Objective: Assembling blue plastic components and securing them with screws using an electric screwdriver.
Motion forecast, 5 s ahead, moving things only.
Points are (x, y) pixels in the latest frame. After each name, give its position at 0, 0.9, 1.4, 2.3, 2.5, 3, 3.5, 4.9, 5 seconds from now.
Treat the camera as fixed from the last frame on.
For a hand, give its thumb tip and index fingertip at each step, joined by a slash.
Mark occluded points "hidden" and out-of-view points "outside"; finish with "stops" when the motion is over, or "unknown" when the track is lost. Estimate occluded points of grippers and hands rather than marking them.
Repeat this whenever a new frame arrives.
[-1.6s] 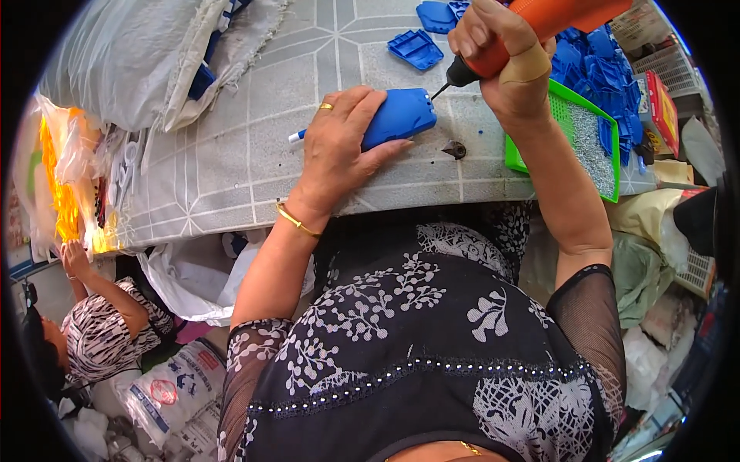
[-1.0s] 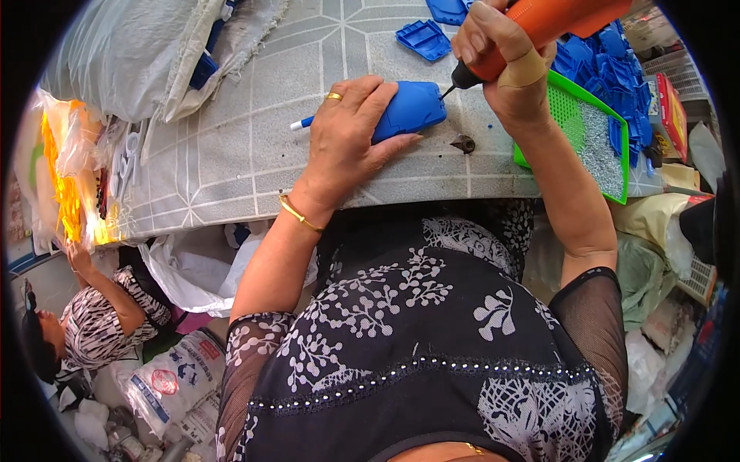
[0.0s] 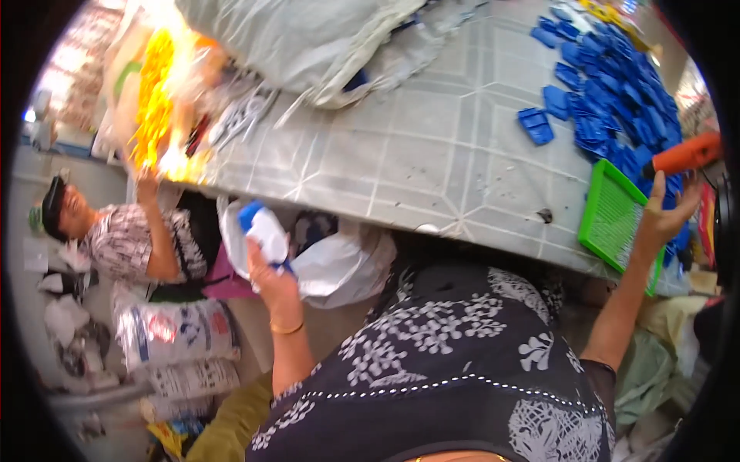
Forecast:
blue and white plastic toy body: hidden hidden (450, 94) (518, 157) (510, 161) (509, 153) (503, 161) (507, 167) (506, 167)
blue plastic cover: (535, 126) (535, 126) (535, 126) (554, 126) (522, 138) (540, 145) (537, 162) (533, 167) (531, 167)
left hand: (252, 243)/(257, 231) (287, 235)/(278, 232) (364, 201)/(348, 171) (519, 181)/(516, 123) (512, 160)/(501, 116) (515, 169)/(511, 131) (512, 190)/(515, 138) (515, 192)/(518, 145) (517, 192)/(519, 145)
right hand: (663, 170)/(691, 171) (341, 69)/(353, 55) (461, 108)/(464, 99) (552, 123)/(555, 110) (523, 138)/(527, 121) (545, 152)/(533, 132) (544, 185)/(537, 150) (538, 193)/(528, 157) (536, 195)/(527, 159)

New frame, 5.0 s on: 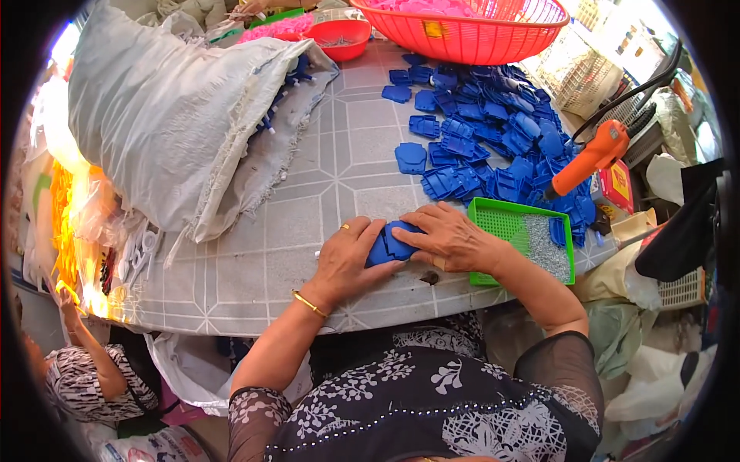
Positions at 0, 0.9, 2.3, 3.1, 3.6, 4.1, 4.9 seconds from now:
orange electric screwdriver: (590, 158) (590, 158) (590, 158) (587, 197) (562, 216) (562, 220) (485, 187)
right hand: (416, 259)/(396, 233) (424, 250)/(399, 229) (527, 208)/(535, 205) (570, 183)/(568, 158) (535, 206)/(539, 196) (535, 210)/(540, 207) (490, 184)/(490, 171)

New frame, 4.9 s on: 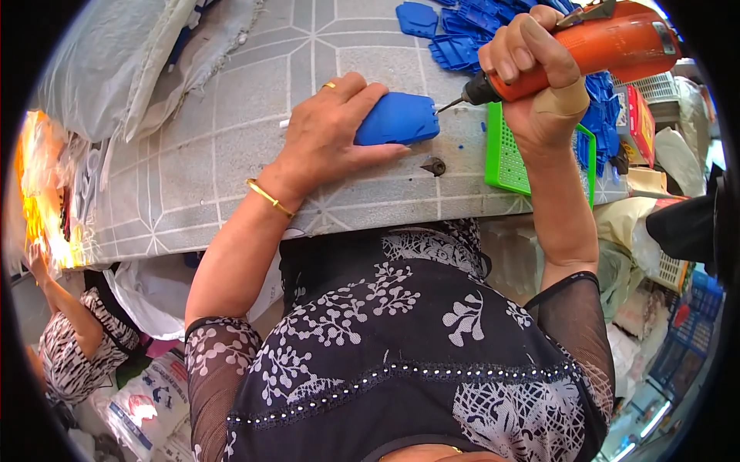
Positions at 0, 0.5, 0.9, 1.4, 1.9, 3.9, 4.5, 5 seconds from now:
orange electric screwdriver: (584, 52) (570, 54) (562, 61) (573, 51) (695, 102) stops
blue and white plastic toy body: (375, 120) (378, 121) (378, 122) (369, 119) (150, 294) hidden hidden hidden
blue plastic cover: (413, 118) (414, 118) (414, 119) (406, 115) (126, 280) hidden hidden hidden
blue and white plastic toy body: hidden hidden hidden hidden hidden (372, 93) (334, 61) (350, 89)
left hand: (396, 148)/(386, 93) (400, 151)/(387, 93) (403, 152)/(389, 96) (395, 148)/(377, 95) (134, 310)/(151, 288) (341, 103)/(307, 39) (353, 115)/(348, 119) (347, 126)/(342, 63)
right hand: (559, 60)/(561, 43) (527, 36)/(535, 38) (512, 46)/(525, 58) (506, 33)/(518, 50) (591, 113)/(618, 99) (422, 85)/(437, 112) (372, 82)/(351, 49) (423, 36)/(411, 1)

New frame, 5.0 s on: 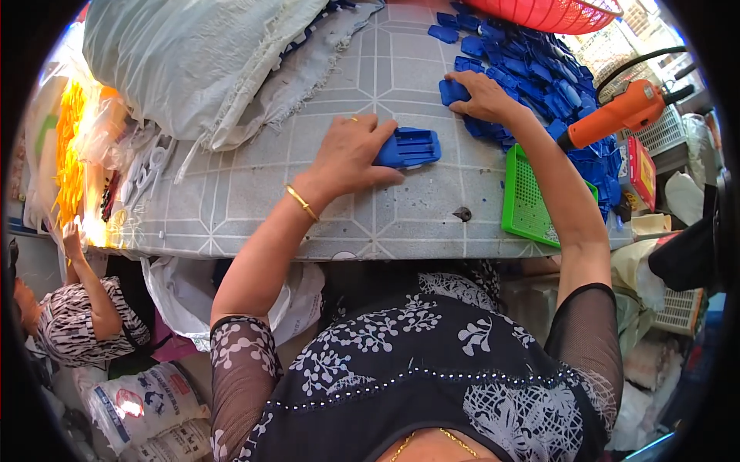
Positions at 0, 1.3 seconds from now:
blue plastic cover: (454, 92) (424, 146)
left hand: (395, 177)/(395, 127) (414, 175)/(398, 130)
right hand: (456, 107)/(447, 76) (443, 163)/(423, 134)

